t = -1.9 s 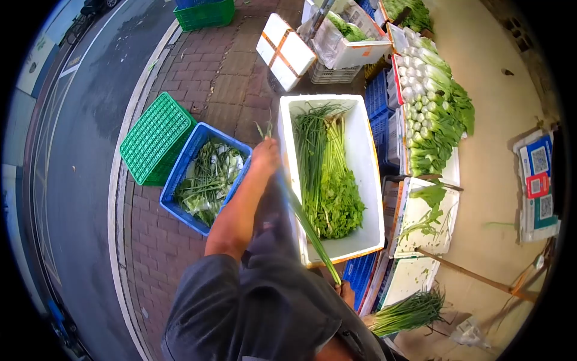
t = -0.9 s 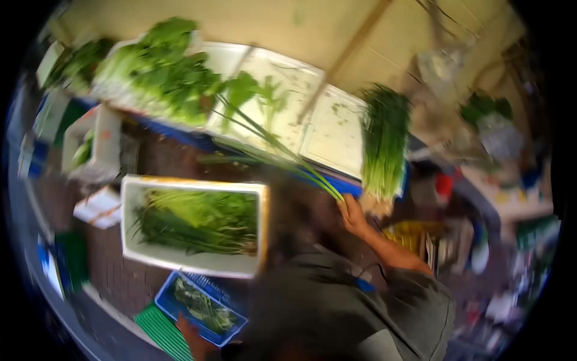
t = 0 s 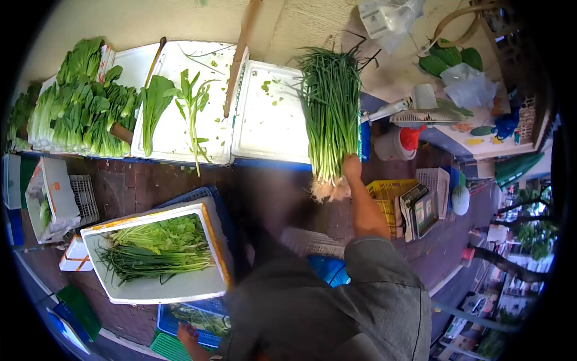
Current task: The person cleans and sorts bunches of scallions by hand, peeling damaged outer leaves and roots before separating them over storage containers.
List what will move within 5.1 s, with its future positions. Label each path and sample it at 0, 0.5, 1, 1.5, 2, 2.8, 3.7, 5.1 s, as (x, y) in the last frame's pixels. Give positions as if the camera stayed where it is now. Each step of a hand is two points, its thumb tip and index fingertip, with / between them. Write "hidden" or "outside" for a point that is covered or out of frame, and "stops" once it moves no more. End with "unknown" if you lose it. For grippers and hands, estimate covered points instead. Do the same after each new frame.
scallion bunch with roots: hidden hidden hidden hidden (171, 257) (176, 254) (173, 270) (177, 268)
left hand: (177, 324)/(183, 324) (188, 324)/(192, 327) (203, 324)/(204, 322) (227, 334)/(231, 332) (210, 331)/(214, 329) (190, 310)/(191, 304) (181, 273)/(188, 266) (189, 275)/(191, 270)
right hand: (347, 153)/(350, 156) (314, 163)/(318, 158) (195, 260)/(196, 256) (202, 260)/(203, 252) (201, 262)/(203, 255) (212, 246)/(216, 239) (215, 281)/(213, 272) (222, 280)/(220, 274)

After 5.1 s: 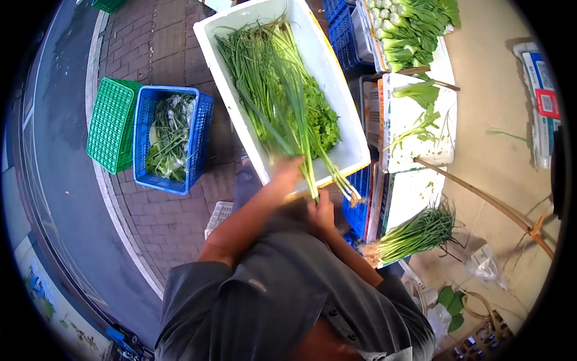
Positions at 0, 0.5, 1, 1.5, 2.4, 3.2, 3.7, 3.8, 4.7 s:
scallion bunch with roots: (302, 140) (307, 145) (306, 144) (300, 148) (320, 135) (306, 144) (303, 145) (301, 145) (297, 146)
left hand: (299, 158)/(302, 157) (300, 156)/(298, 154) (295, 160)/(293, 158) (284, 157)/(289, 158) (100, 186)/(104, 184) (306, 155)/(309, 155) (301, 160)/(302, 161) (301, 161)/(301, 162) (297, 167)/(297, 165)
right hand: (309, 200)/(315, 197) (316, 193)/(313, 194) (311, 192)/(309, 196) (304, 195)/(302, 194) (340, 185)/(341, 182) (320, 195)/(321, 190) (318, 195)/(318, 192) (315, 195)/(315, 192) (298, 196)/(299, 190)

